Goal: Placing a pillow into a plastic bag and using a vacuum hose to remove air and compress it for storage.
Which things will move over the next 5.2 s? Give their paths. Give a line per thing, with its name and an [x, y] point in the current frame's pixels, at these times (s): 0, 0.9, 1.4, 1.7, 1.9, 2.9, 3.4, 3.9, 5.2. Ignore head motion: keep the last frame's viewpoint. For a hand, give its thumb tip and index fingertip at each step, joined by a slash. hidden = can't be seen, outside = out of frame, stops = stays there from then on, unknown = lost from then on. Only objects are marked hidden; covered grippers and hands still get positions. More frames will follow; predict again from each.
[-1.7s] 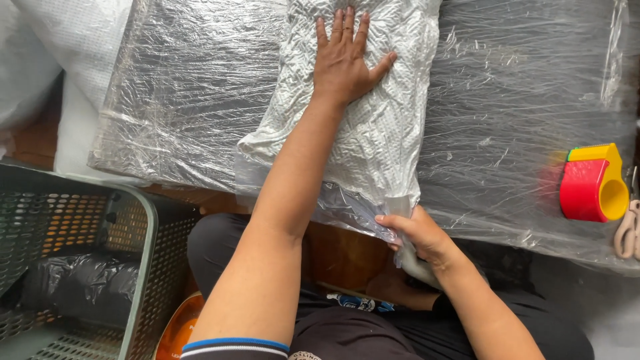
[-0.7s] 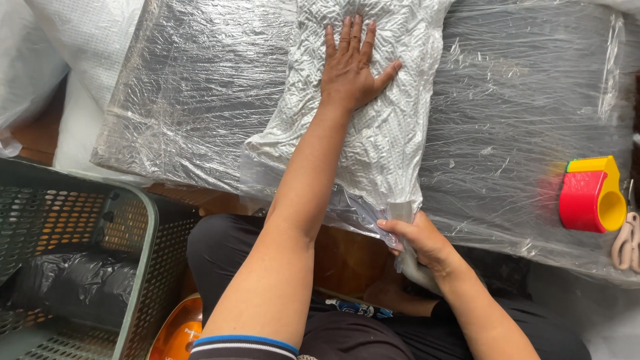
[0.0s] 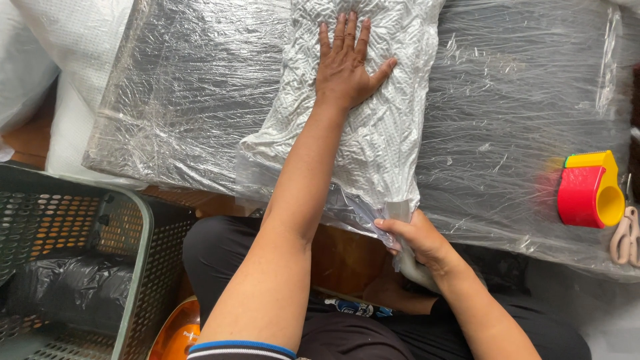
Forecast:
white pillow in clear plastic bag: [357, 107] [356, 107] [357, 106] [356, 104] [357, 104] [357, 104] [351, 114] stops

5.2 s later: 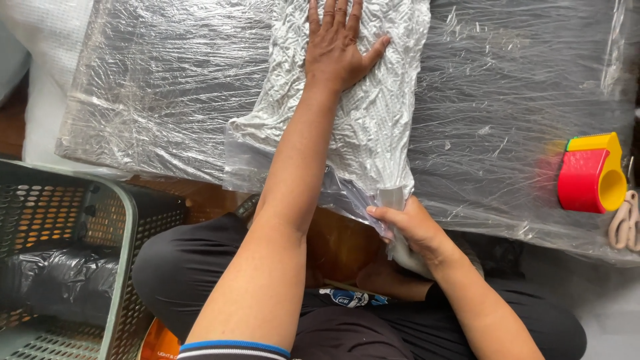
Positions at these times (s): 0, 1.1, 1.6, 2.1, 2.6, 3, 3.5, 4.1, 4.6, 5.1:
gray vacuum hose: [403, 254] [404, 252] [404, 254] [405, 253] [405, 254] [404, 253] [402, 253] [404, 255] [403, 258] [409, 277]
left hand: [387, 39]/outside [387, 39]/outside [389, 38]/outside [389, 37]/outside [390, 38]/outside [390, 38]/outside [389, 37]/outside [389, 39]/outside [387, 38]/outside [392, 29]/[362, 19]
right hand: [373, 212]/[375, 209] [373, 212]/[376, 208] [373, 212]/[377, 210] [374, 212]/[378, 211] [374, 211]/[379, 211] [374, 211]/[379, 209] [374, 211]/[377, 209] [373, 213]/[377, 211] [372, 213]/[376, 212] [376, 233]/[383, 234]

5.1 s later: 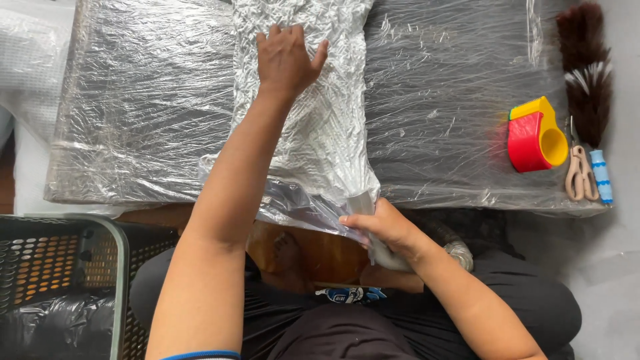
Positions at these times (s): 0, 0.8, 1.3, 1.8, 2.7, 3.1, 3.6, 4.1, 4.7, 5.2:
white pillow in clear plastic bag: [301, 100] [299, 104] [298, 119] [303, 120] [297, 109] [300, 108] [298, 99] stops
left hand: [327, 45]/[301, 41] [342, 38]/[313, 8] unknown
right hand: [345, 223]/[352, 222] [344, 225]/[344, 218] [345, 227]/[346, 222] [343, 228]/[345, 225] [338, 232]/[344, 232] [339, 230]/[344, 231] [338, 230]/[338, 225] [341, 233]/[340, 225] stops

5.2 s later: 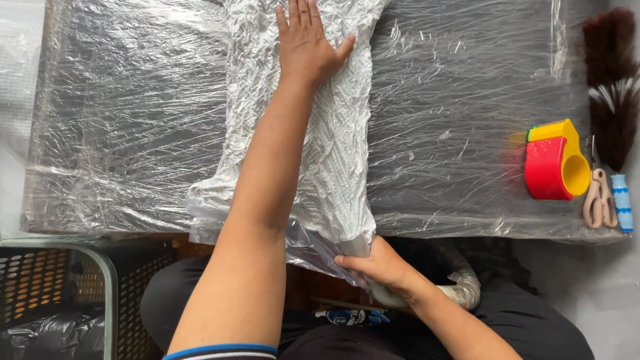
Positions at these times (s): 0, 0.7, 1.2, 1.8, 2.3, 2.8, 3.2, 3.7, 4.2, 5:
white pillow in clear plastic bag: [297, 118] [296, 121] [296, 122] [299, 123] [298, 123] [298, 121] [299, 124] [300, 123] [295, 137] [293, 136]
gray vacuum hose: [385, 295] [384, 296] [384, 294] [384, 294] [384, 293] [382, 293] [385, 292] [382, 284] stops
left hand: [351, 35]/outside [346, 29]/outside [347, 30]/outside [347, 30]/outside [347, 31]/outside [347, 32]/outside [346, 32]/outside [304, 25]/[286, 3] [264, 129]/[227, 138] [266, 156]/[229, 150]
right hand: [340, 262]/[339, 253] [341, 263]/[341, 255] [341, 262]/[341, 256] [343, 262]/[342, 256] [342, 261]/[342, 255] [341, 261]/[340, 254] [342, 260]/[343, 255] [342, 254]/[347, 251] [336, 252]/[350, 252] [343, 245]/[354, 248]

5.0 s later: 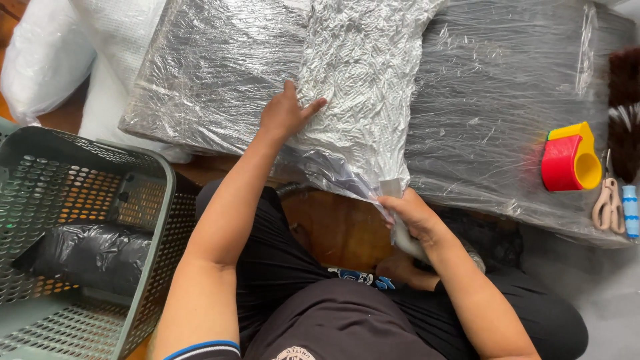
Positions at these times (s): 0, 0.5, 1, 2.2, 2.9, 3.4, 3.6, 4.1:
left hand: [329, 101]/[295, 96] [319, 111]/[287, 123] [339, 94]/[312, 64] [417, 91]/[398, 53] stops

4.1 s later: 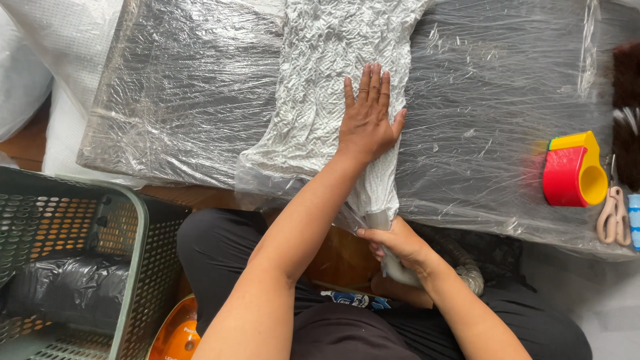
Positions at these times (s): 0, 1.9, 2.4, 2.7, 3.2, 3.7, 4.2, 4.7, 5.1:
white pillow in clear plastic bag: [338, 104] [336, 105] [342, 98] [349, 107] [346, 101] [345, 126] [337, 128] [340, 124] [339, 123]
gray vacuum hose: [397, 268] [398, 278] [402, 273] [406, 273] [407, 282] [400, 278] [399, 281] [397, 279] [405, 280]
right hand: [362, 234]/[368, 236] [361, 251]/[358, 233] [364, 247]/[365, 238] [368, 247]/[366, 234] [368, 249]/[366, 235] [359, 239]/[376, 250] [359, 240]/[373, 247] [360, 238]/[373, 244] [376, 236]/[388, 243]

